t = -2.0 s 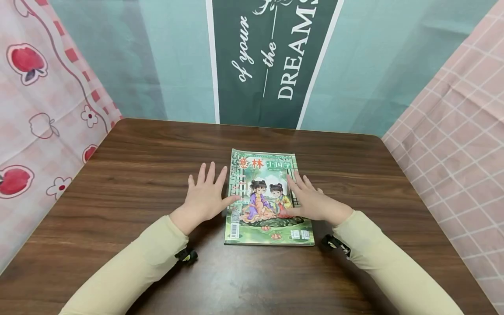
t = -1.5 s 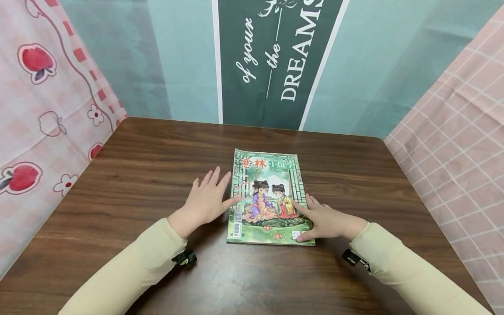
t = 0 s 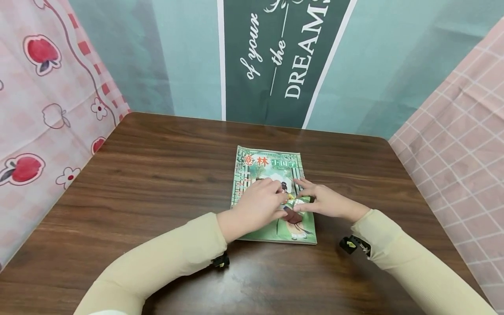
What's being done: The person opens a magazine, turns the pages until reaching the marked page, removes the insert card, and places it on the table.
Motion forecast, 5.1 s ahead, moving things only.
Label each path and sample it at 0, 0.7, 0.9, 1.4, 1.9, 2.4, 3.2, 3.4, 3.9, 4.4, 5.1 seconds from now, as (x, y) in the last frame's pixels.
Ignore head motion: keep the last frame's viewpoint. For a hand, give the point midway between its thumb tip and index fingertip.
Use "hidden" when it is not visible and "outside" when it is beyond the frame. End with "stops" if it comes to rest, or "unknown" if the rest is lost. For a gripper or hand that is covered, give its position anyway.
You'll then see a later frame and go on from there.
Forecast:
illustrated magazine with green cover: (272, 192) (273, 193) (264, 192) (246, 188) stops
left hand: (291, 208) (252, 188) (223, 185) (171, 197) (164, 208) (254, 189) (300, 201) (300, 201) (306, 199) (269, 188) (167, 223)
right hand: (300, 206) (312, 218) (311, 223) (310, 222) (313, 212) (313, 215) (309, 213) (309, 213) (311, 213) (311, 201) (310, 224)

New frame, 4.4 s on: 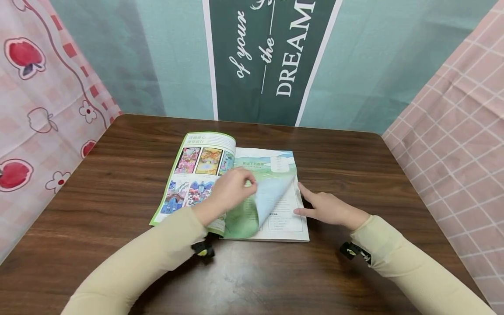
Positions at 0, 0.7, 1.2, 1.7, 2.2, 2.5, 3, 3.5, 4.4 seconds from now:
left hand: (259, 187) (155, 225) (147, 232) (171, 217) (268, 206) (294, 200) (285, 197) (231, 200) (150, 225)
right hand: (302, 199) (301, 222) (301, 222) (305, 210) (300, 209) (301, 209) (303, 198) (301, 218) (300, 220)

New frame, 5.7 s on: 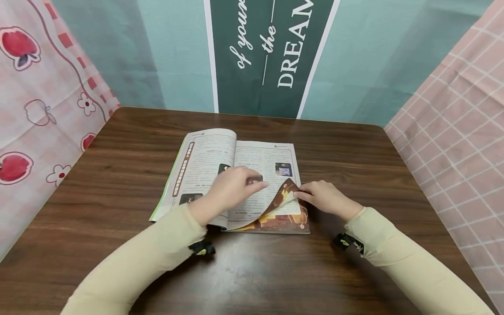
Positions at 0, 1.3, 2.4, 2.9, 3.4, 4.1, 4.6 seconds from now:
left hand: (270, 183) (268, 179) (160, 218) (170, 206) (266, 187) (298, 189) (261, 178)
right hand: (303, 199) (305, 194) (303, 215) (306, 200) (305, 200) (303, 198) (303, 191)

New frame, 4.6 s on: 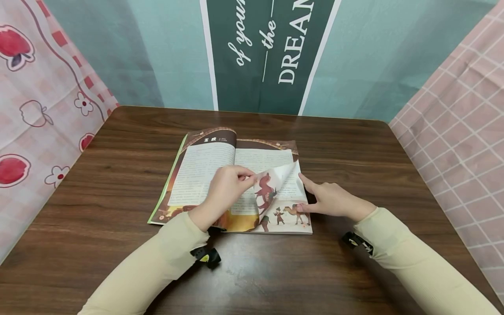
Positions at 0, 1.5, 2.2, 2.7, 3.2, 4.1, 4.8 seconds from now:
left hand: (261, 179) (161, 222) (177, 206) (246, 191) (302, 192) (275, 185) (216, 180)
right hand: (305, 192) (303, 213) (308, 200) (305, 198) (307, 199) (308, 192) (306, 207)

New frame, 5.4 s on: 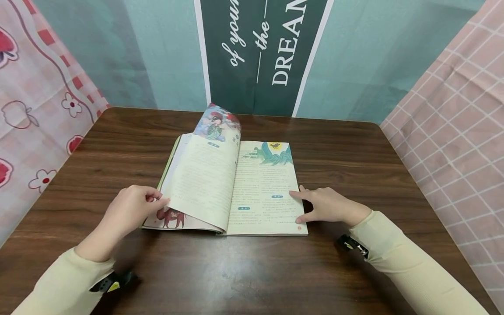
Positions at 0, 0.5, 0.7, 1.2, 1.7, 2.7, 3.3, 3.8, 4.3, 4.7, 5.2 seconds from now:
left hand: (167, 205) (150, 221) (150, 223) (166, 199) (194, 191) (285, 188) (293, 189) (258, 183) (211, 185) (177, 192) (151, 218)
right hand: (299, 209) (299, 211) (300, 212) (299, 214) (303, 199) (301, 198) (299, 194) (301, 192) (298, 208) (300, 210) (300, 212)

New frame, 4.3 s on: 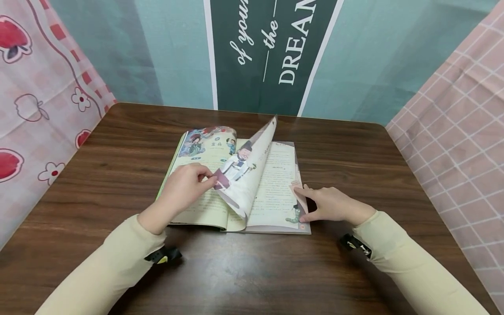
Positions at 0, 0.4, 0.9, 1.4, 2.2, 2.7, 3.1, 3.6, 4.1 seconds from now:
left hand: (218, 182) (184, 188) (158, 213) (158, 216) (247, 180) (296, 185) (302, 186) (268, 181) (205, 183)
right hand: (302, 207) (305, 209) (304, 211) (303, 207) (307, 198) (307, 198) (305, 196) (308, 189) (306, 202)

